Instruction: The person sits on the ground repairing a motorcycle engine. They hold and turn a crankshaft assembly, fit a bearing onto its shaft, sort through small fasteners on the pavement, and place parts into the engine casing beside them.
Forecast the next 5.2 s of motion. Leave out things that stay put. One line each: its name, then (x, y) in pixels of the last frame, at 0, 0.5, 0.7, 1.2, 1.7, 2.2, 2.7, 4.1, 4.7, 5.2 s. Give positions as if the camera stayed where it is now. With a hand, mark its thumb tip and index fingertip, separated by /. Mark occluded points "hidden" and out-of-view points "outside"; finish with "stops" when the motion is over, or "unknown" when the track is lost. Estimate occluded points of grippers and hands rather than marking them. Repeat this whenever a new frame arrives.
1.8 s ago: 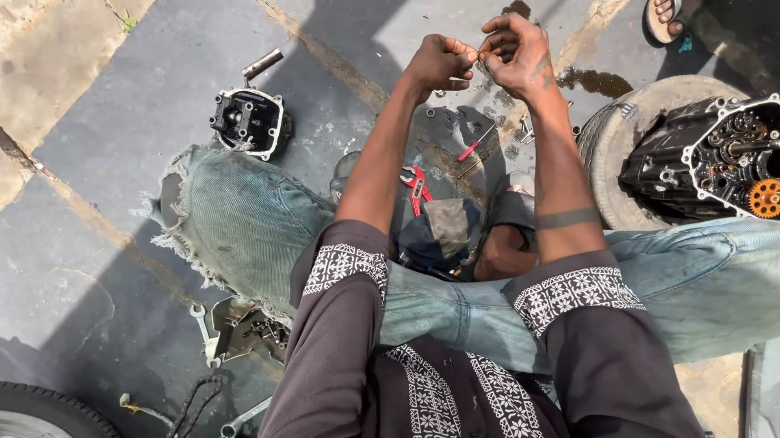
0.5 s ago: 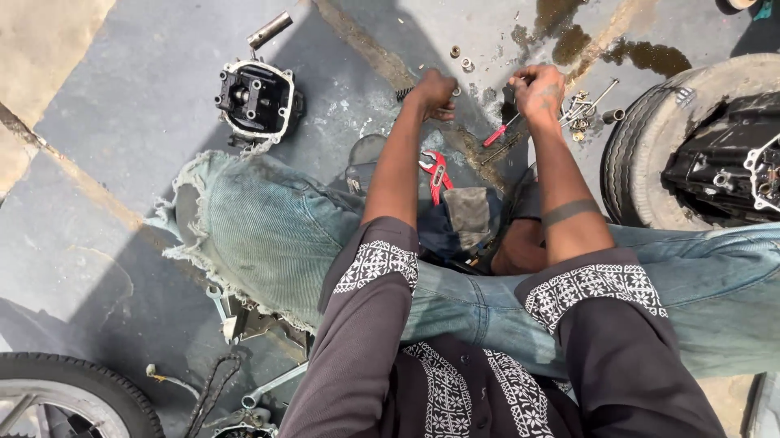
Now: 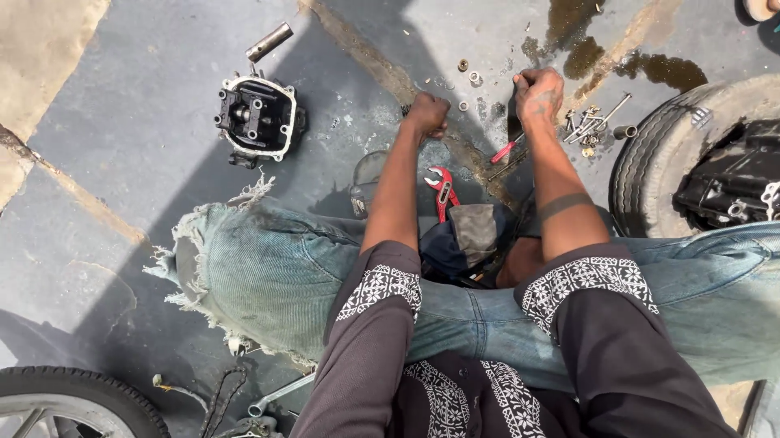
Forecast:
left hand: (448, 100)/(444, 108) (470, 63)/(470, 68) (485, 58)/(484, 58) (480, 58)/(478, 53) (472, 68)/(475, 64) (486, 51)/(483, 44) (432, 58)/(442, 58) (449, 67)/(453, 66) (472, 89)/(475, 85) (466, 77)/(466, 72)
right hand: (515, 77)/(523, 73) (508, 62)/(508, 62) (499, 62)/(489, 59) (524, 69)/(513, 68) (519, 71)/(510, 71) (526, 59)/(511, 62) (520, 77)/(516, 78) (565, 70)/(550, 78) (548, 70)/(534, 79) (541, 70)/(528, 81)

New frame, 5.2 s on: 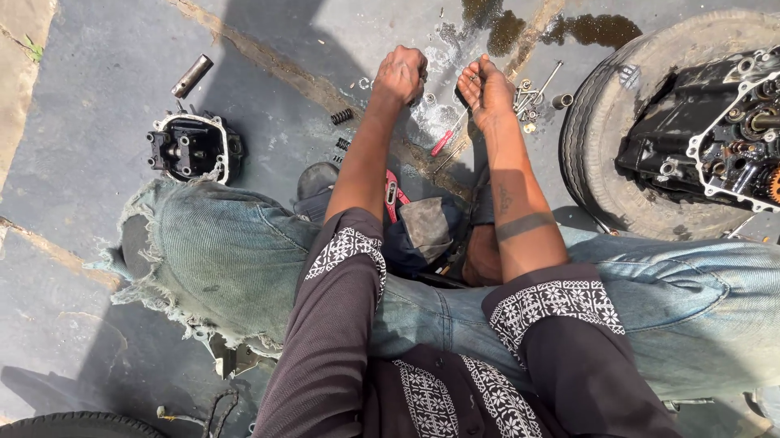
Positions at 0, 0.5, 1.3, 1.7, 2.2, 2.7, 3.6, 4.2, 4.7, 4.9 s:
small round metal retainers and washers: hidden hidden hidden (465, 87) (457, 90) (460, 89) (468, 92) (471, 90) (476, 82) (484, 94)
left hand: (415, 75)/(415, 71) (431, 107)/(434, 102) (429, 84)/(419, 74) (427, 65)/(425, 61) (417, 90)/(415, 92) (417, 87)/(415, 87) (432, 88)/(433, 85) (450, 89)/(452, 79) (442, 66)/(441, 58) (402, 96)/(398, 82)
right hand: (485, 56)/(475, 68) (476, 54)/(468, 66) (470, 64)/(459, 79) (485, 64)/(463, 75) (478, 65)/(457, 79) (477, 61)/(460, 77) (491, 61)/(470, 80) (494, 58)/(471, 78) (513, 58)/(477, 63) (514, 58)/(484, 62)

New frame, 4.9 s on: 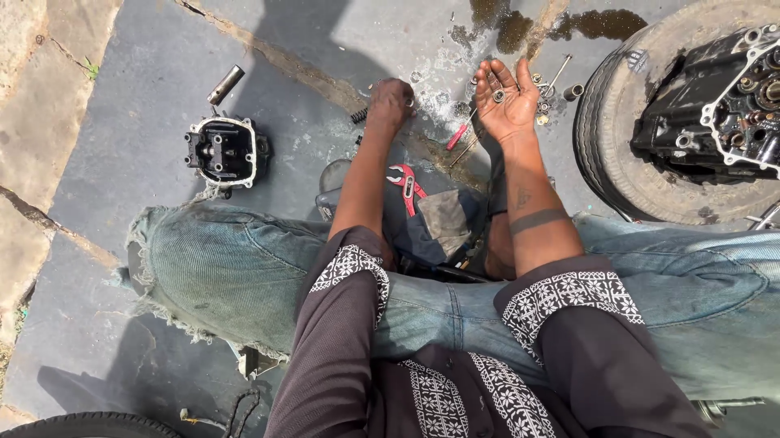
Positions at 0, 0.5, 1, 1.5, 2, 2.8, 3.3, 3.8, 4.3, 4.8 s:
small round metal retainers and washers: (498, 96) (492, 100) (500, 94) (507, 101) (510, 99) (495, 89) (482, 83) (461, 84) (436, 86) (433, 88)
left hand: (416, 102)/(412, 88) (411, 107)/(401, 89) (493, 97)/(492, 86) (464, 76)/(467, 65) (499, 92)/(497, 81) (430, 29)/(430, 16) (431, 39)/(432, 35) (462, 85)/(465, 69) (444, 94)/(437, 72) (442, 98)/(429, 81)
right hand: (528, 58)/(497, 64) (525, 58)/(483, 57) (542, 62)/(493, 55) (555, 70)/(513, 59) (559, 74)/(515, 57) (545, 56)/(503, 46) (533, 49)/(486, 37) (513, 38)/(458, 25) (487, 41)/(420, 34) (480, 39)/(413, 37)

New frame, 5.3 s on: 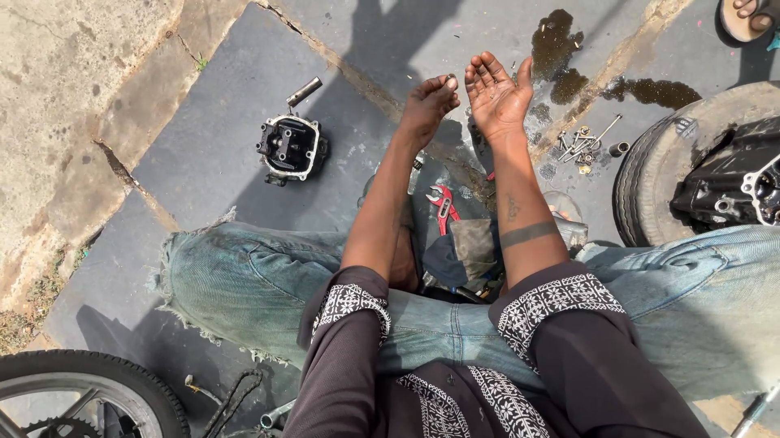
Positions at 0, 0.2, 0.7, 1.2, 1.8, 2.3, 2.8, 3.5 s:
small round metal retainers and washers: (450, 83) (416, 83) (425, 86) (438, 84) (413, 71) (358, 203) (316, 305) (320, 299)
tiny metal valve keepers: hidden hidden (473, 63) (483, 60) (460, 52) (291, 159) (295, 197) (299, 227)
left hand: (455, 84)/(457, 85) (418, 81)/(418, 81) (426, 83)/(427, 85) (440, 83)/(440, 85) (415, 71)/(416, 72) unknown
right hand: (537, 56)/(485, 55) (512, 49)/(489, 60) (499, 16)/(468, 30) (512, 14)/(482, 27) outside/(451, 11) (289, 109)/(264, 140) unknown

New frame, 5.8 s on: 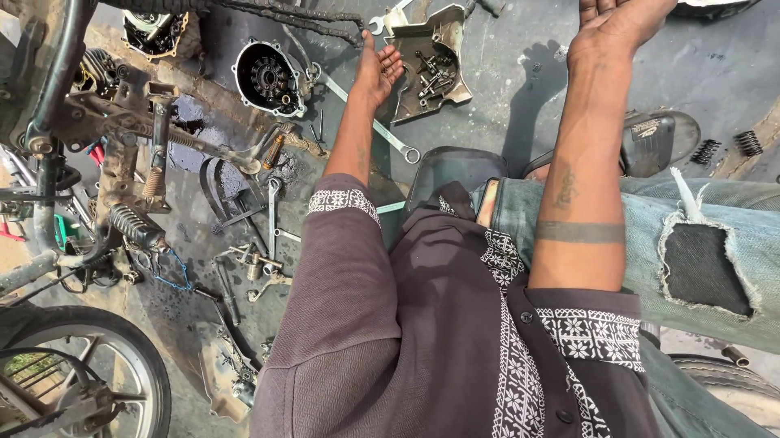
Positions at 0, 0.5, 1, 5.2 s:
left hand: (365, 31)/(396, 47) (373, 59)/(383, 62) (344, 66)/(349, 73) (482, 88)/(472, 58)

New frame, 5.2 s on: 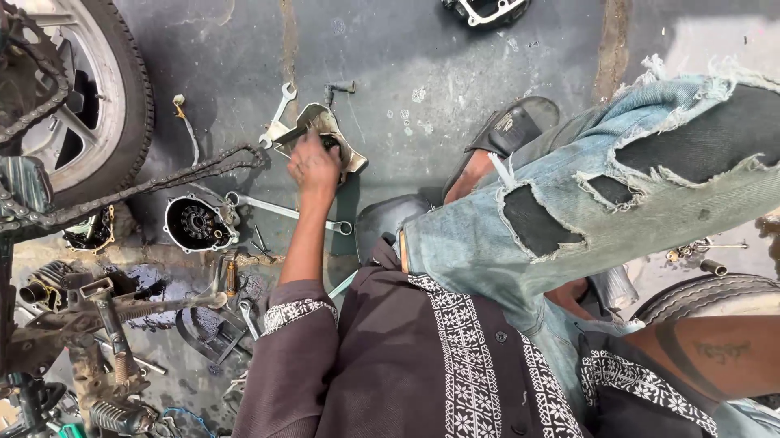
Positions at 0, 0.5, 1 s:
black cylinder head with silver rim: (490, 11) outside outside
left hand: (336, 148)/(314, 130) (459, 29)/outside outside

